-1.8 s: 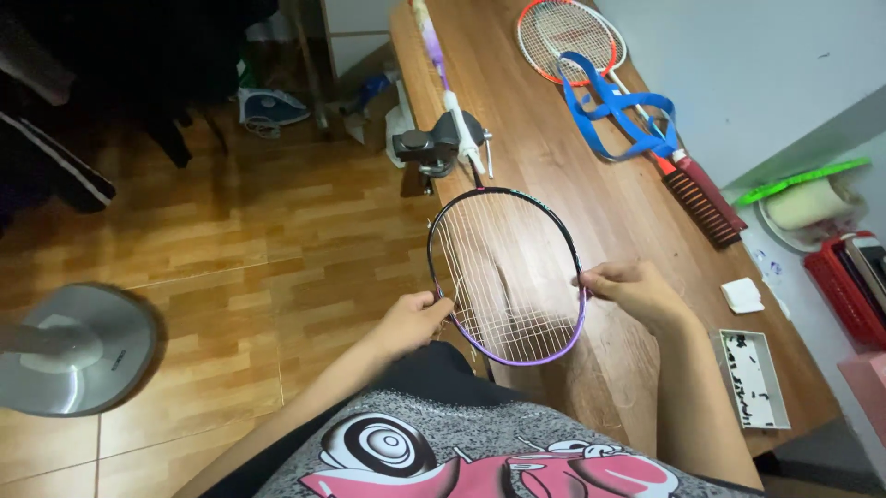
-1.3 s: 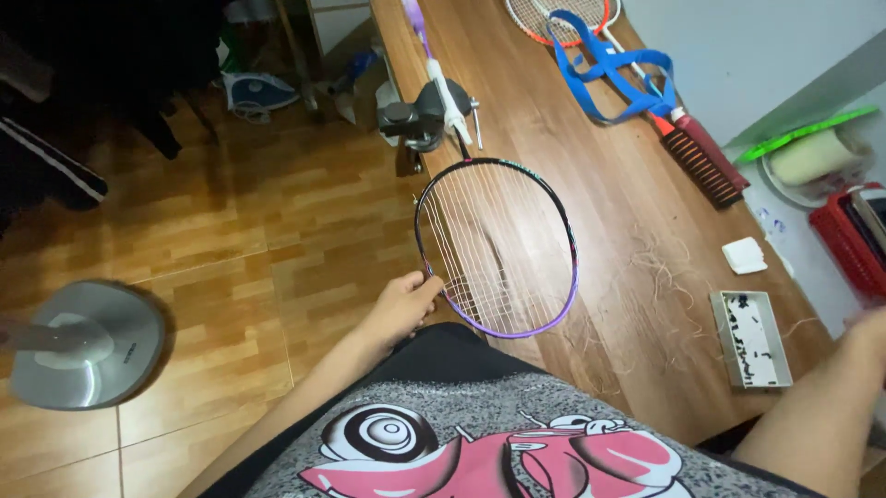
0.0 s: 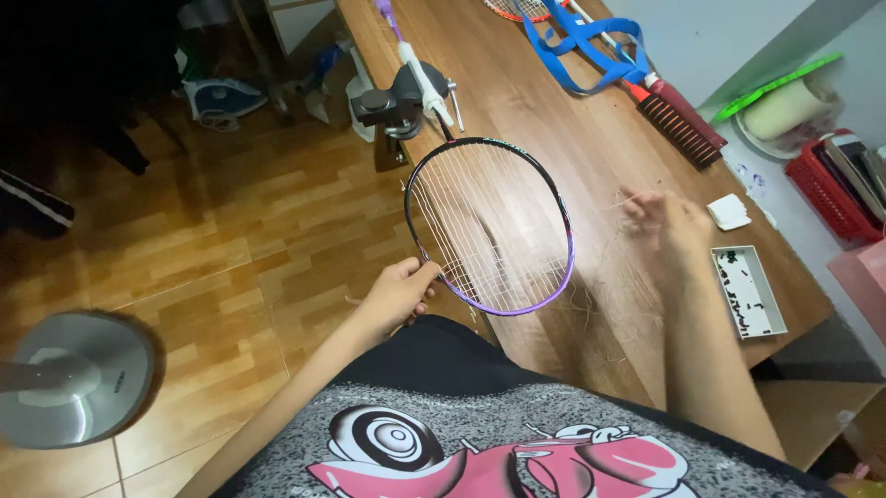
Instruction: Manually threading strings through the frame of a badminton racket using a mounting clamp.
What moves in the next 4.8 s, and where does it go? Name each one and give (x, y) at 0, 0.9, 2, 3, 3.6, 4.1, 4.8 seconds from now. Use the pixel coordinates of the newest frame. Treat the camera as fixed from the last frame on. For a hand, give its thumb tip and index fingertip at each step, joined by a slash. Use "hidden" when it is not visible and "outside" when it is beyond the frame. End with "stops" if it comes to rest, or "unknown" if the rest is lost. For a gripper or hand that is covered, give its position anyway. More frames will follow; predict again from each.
thin white racket string: (616, 214) (511, 280) (395, 325) (357, 317) (263, 276) (411, 269) (431, 269)
left hand: (438, 265)/(434, 284) (437, 289)/(443, 288) (367, 346)/(379, 350) (277, 349)/(293, 340) (175, 262)/(188, 264) (350, 275)/(368, 266) (380, 291)/(399, 284)
right hand: (658, 194)/(650, 198) (590, 230)/(579, 222) (418, 324)/(417, 302) (407, 293)/(394, 290) (417, 281)/(399, 267) (321, 366)/(314, 368) (328, 369)/(315, 351)

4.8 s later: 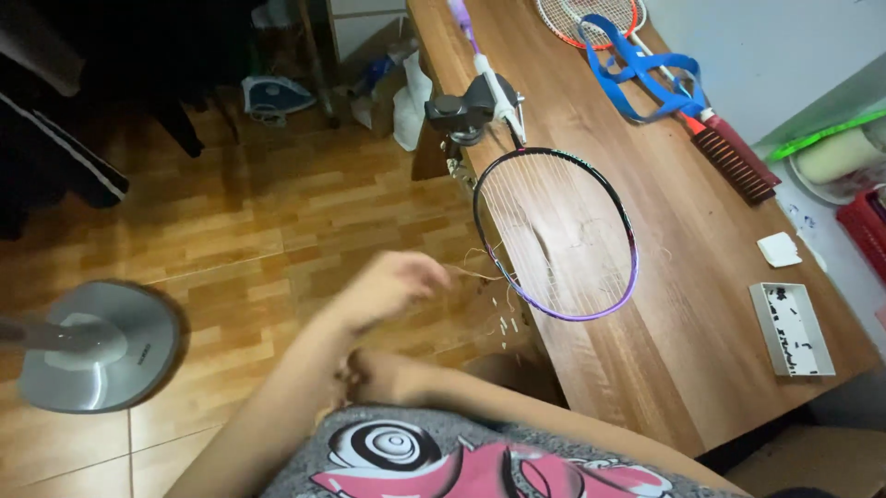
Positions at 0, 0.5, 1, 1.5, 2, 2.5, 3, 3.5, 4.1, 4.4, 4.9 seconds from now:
thin white racket string: (468, 271) (432, 285) (452, 306) (371, 267) (447, 281) (414, 285) (488, 274) (446, 255) (434, 309) (422, 242) (442, 310)
left hand: (418, 286)/(435, 283) (285, 245)/(294, 232) (453, 297)/(451, 306) (274, 251)/(270, 252) (405, 299)/(423, 294) (313, 280)/(320, 277) (490, 289)/(482, 289) (391, 258)/(403, 259) (386, 263)/(392, 275) (371, 259)/(379, 244) (415, 281)/(420, 285)
right hand: (359, 357)/(349, 338) (380, 328)/(358, 322) (359, 357)/(348, 358) (472, 262)/(463, 258) (376, 346)/(371, 352) (458, 262)/(444, 271) (461, 289)/(459, 308) (473, 305)/(455, 306) (379, 387)/(368, 386) (398, 326)/(390, 309) (400, 384)/(395, 380)

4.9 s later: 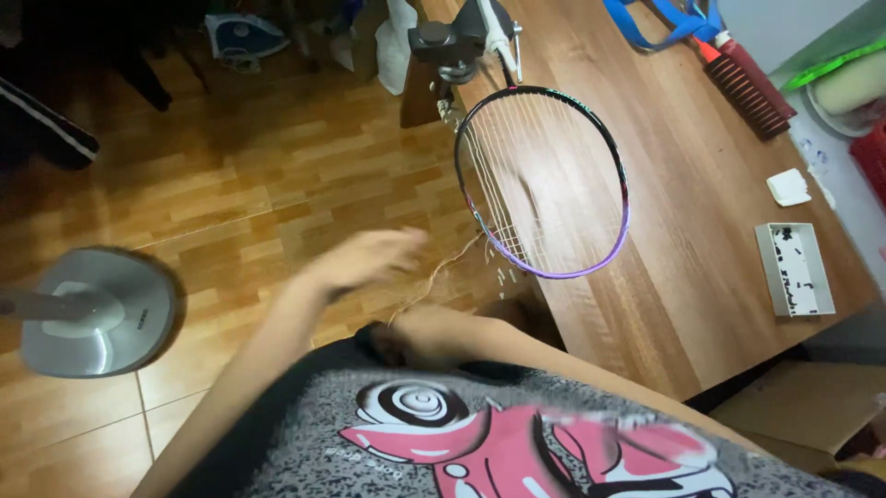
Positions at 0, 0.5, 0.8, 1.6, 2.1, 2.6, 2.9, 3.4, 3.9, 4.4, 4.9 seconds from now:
thin white racket string: (438, 271) (333, 279) (561, 249) (556, 252) (714, 220) (650, 283) (717, 284) (752, 276) (775, 276) (664, 289) (651, 288)
left hand: (406, 244)/(413, 247) (216, 233)/(226, 242) (404, 244)/(396, 227) (478, 237)/(482, 254) (544, 210)/(537, 190) (658, 253)/(661, 261) (660, 327)/(669, 326) (676, 210)/(695, 203) (688, 252)/(704, 262) (683, 379)/(688, 393) (694, 359)/(716, 359)
right hand: (399, 349)/(394, 345) (447, 238)/(430, 234) (630, 189)/(629, 188) (631, 213)/(612, 217) (773, 233)/(763, 244) (656, 269)/(622, 261) (776, 258)/(745, 226) (870, 338)/(854, 346) outside/(870, 291) (719, 253)/(702, 238) (714, 262)/(689, 258)

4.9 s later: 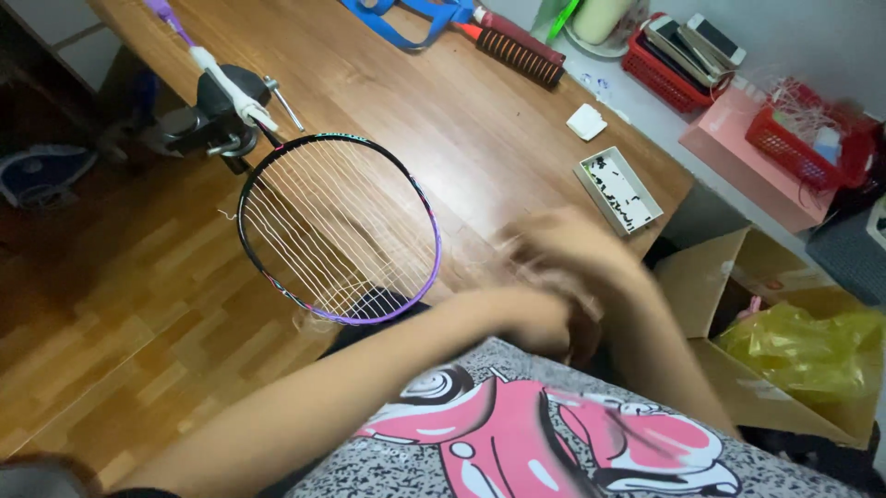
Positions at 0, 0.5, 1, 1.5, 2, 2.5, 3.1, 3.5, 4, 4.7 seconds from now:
thin white racket string: (498, 270) (655, 190) (561, 179) (464, 275) (512, 164) (544, 156) (628, 258) (568, 260) (561, 279) (528, 225)
left hand: (552, 321)/(572, 311) (493, 214)/(515, 194) (480, 209)/(513, 207) (541, 360)/(538, 356) (474, 189)/(499, 192) (429, 220)/(444, 221) (494, 185)/(506, 203) (550, 286)/(568, 278) (501, 341)/(508, 342) (301, 294)/(310, 297)
right hand: (537, 226)/(521, 228) (773, 192)/(759, 191) (770, 126)/(756, 136) (467, 235)/(451, 240) (599, 151)/(581, 171) (703, 135)/(706, 146) (690, 192)/(692, 195) (591, 189)/(600, 216) (694, 119)/(687, 113) (670, 169)/(678, 162)

